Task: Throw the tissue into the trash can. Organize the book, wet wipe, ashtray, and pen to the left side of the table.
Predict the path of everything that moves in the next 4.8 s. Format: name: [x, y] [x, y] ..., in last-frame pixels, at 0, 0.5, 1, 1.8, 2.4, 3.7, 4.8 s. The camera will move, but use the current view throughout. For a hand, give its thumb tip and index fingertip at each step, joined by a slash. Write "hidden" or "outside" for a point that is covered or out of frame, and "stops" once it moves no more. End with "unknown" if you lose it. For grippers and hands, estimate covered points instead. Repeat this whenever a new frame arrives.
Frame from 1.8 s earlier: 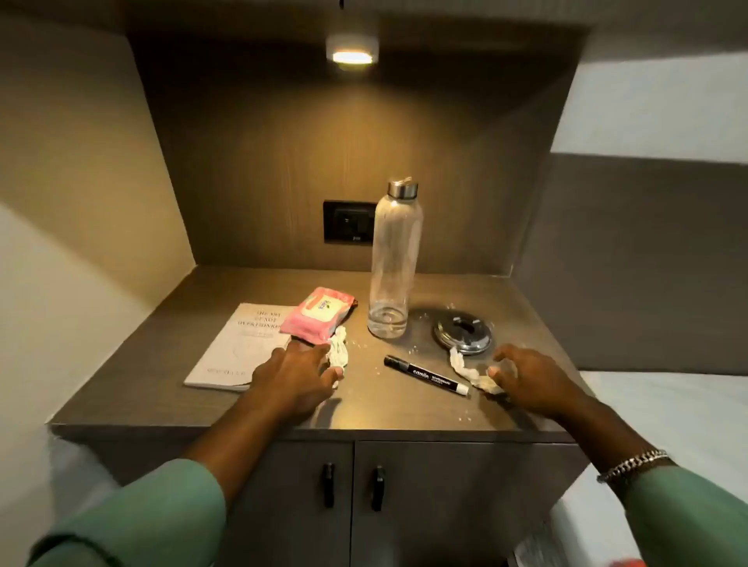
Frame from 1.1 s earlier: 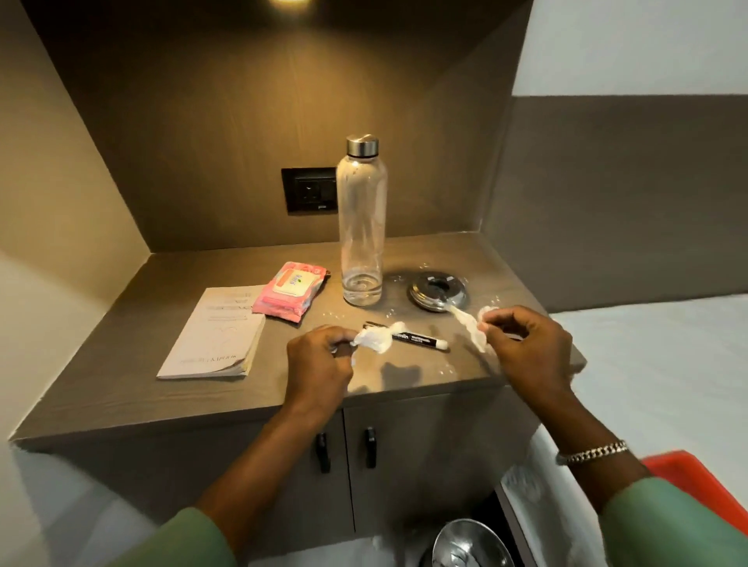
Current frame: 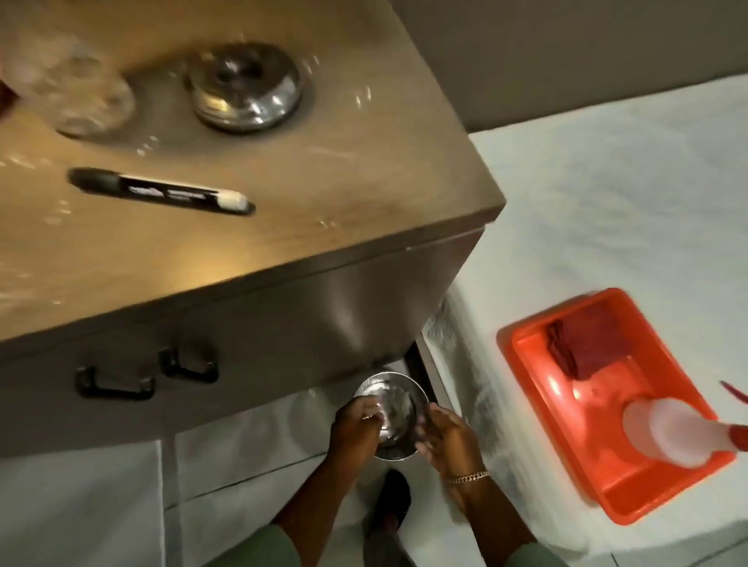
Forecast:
round steel ashtray: [244, 87] [244, 87] [244, 87] [244, 87] hidden [213, 83] outside
left hand: [380, 419]/[385, 402] outside outside outside outside [113, 76]/[106, 10] outside
right hand: [427, 413]/[421, 408] outside outside outside outside [226, 77]/[240, 46] outside

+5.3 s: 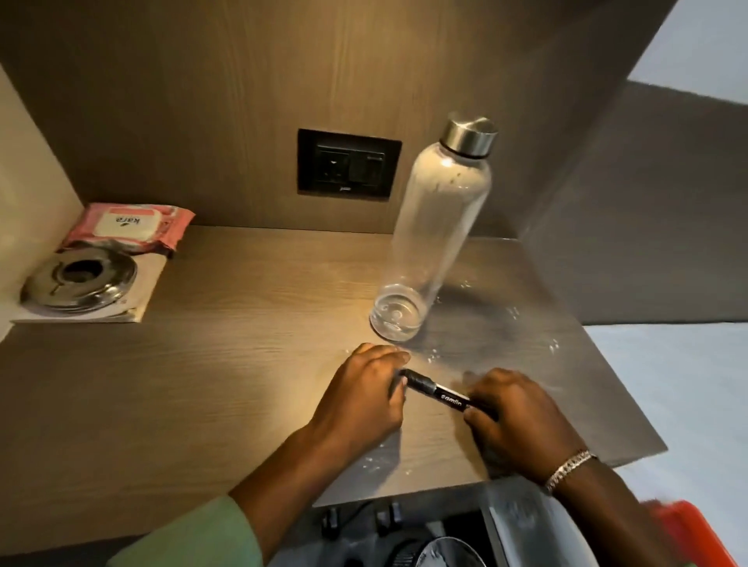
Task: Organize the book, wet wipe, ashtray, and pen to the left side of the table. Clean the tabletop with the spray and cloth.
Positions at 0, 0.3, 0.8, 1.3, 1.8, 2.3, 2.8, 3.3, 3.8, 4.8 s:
black and white marker pen: [446, 396] [354, 373] [158, 289] [186, 290] stops
clear water bottle with steel cap: [432, 231] [432, 231] [432, 231] [432, 231] [349, 208] [172, 152] [182, 153] stops
left hand: [406, 375]/[410, 348] [271, 374]/[268, 338] [87, 407]/[47, 356] [325, 286]/[336, 269] [281, 242]/[311, 248] [106, 135]/[154, 159] [306, 280]/[309, 250] outside outside [450, 440]/[424, 387]
right hand: [461, 411]/[457, 399] [358, 399]/[357, 386] [141, 293]/[153, 295] [441, 319]/[408, 341] [360, 263]/[366, 247] [184, 154]/[193, 163] [380, 257]/[347, 264] outside outside [621, 501]/[619, 452]

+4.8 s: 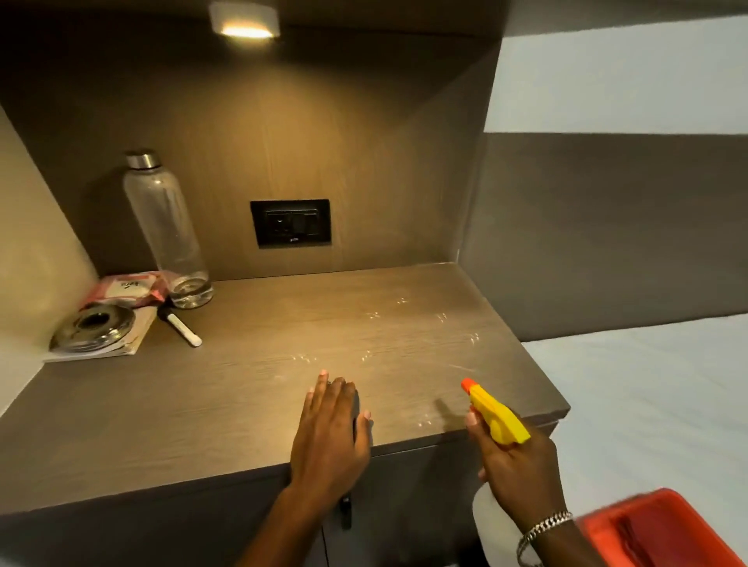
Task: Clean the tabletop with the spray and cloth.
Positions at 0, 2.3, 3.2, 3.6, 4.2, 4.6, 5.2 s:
folded red cloth: [660, 538] [362, 379] [476, 365] [331, 382] [428, 292] [363, 373] [461, 301]
left hand: [365, 408]/[347, 372] [354, 411]/[346, 394] [248, 415]/[222, 369] [252, 398]/[239, 354] [289, 350]/[270, 313] [332, 315]/[330, 286] [344, 314]/[339, 283]
right hand: [472, 420]/[472, 386] [382, 379]/[380, 360] [466, 367]/[481, 347] [300, 394]/[297, 357] [415, 291]/[411, 277] [352, 380]/[341, 351] [436, 300]/[448, 282]

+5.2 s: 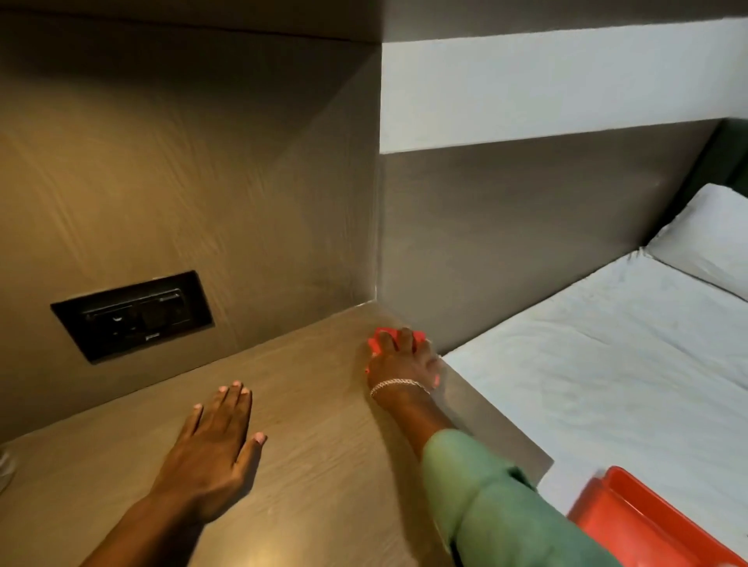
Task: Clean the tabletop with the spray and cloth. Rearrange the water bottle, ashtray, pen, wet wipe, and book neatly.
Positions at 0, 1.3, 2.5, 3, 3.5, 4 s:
clear water bottle with steel cap: [5, 468] [5, 468] [5, 468] outside [44, 358] [316, 279]
folded red cloth: [396, 350] [683, 541] hidden hidden hidden hidden
left hand: [258, 432]/[239, 384] [668, 521]/[673, 506] [130, 488]/[127, 450] outside outside/[65, 329] [282, 276]/[308, 262]
right hand: [371, 364]/[378, 334] [707, 563]/[690, 516] [291, 428]/[273, 399] outside [132, 381]/[102, 322] [348, 301]/[329, 267]

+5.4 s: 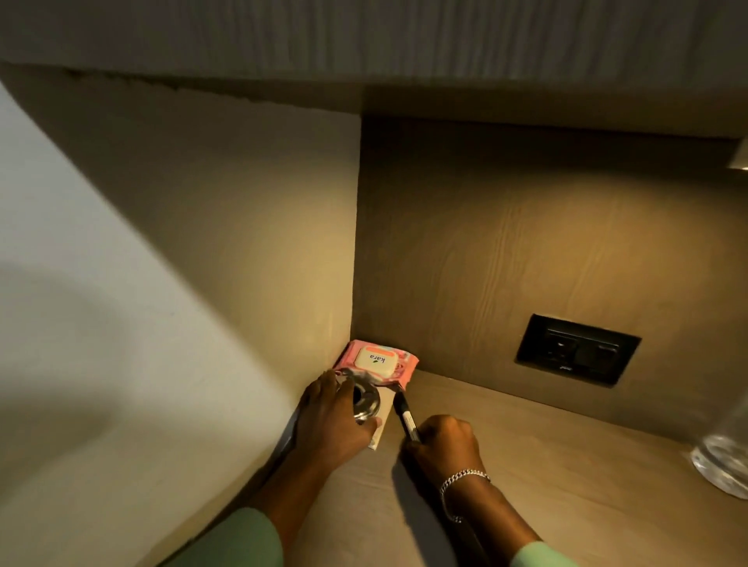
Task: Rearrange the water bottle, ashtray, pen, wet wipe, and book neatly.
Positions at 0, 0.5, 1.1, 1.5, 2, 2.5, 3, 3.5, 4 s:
white paperback book: [376, 415] [376, 415] [376, 415] [376, 415] [376, 415] [376, 415] [376, 415] [368, 419] [449, 441]
pink wet wipe pack: [378, 362] [378, 362] [378, 362] [378, 362] [378, 362] [378, 362] [378, 362] [388, 371] [390, 377]
round steel ashtray: [354, 395] [456, 401] [632, 447] stops
black and white marker pen: [407, 416] [407, 416] [407, 416] [407, 416] [413, 423] [548, 438] [541, 434] stops
left hand: [378, 420]/[353, 379] [485, 429]/[446, 381] [696, 489]/[632, 425] [535, 448]/[521, 410] [396, 510]/[377, 459] [475, 524]/[439, 445] [410, 436]/[414, 420] [384, 386]/[382, 353] [402, 394]/[372, 364]
right hand: [407, 437]/[416, 442] [540, 509]/[546, 494] unknown

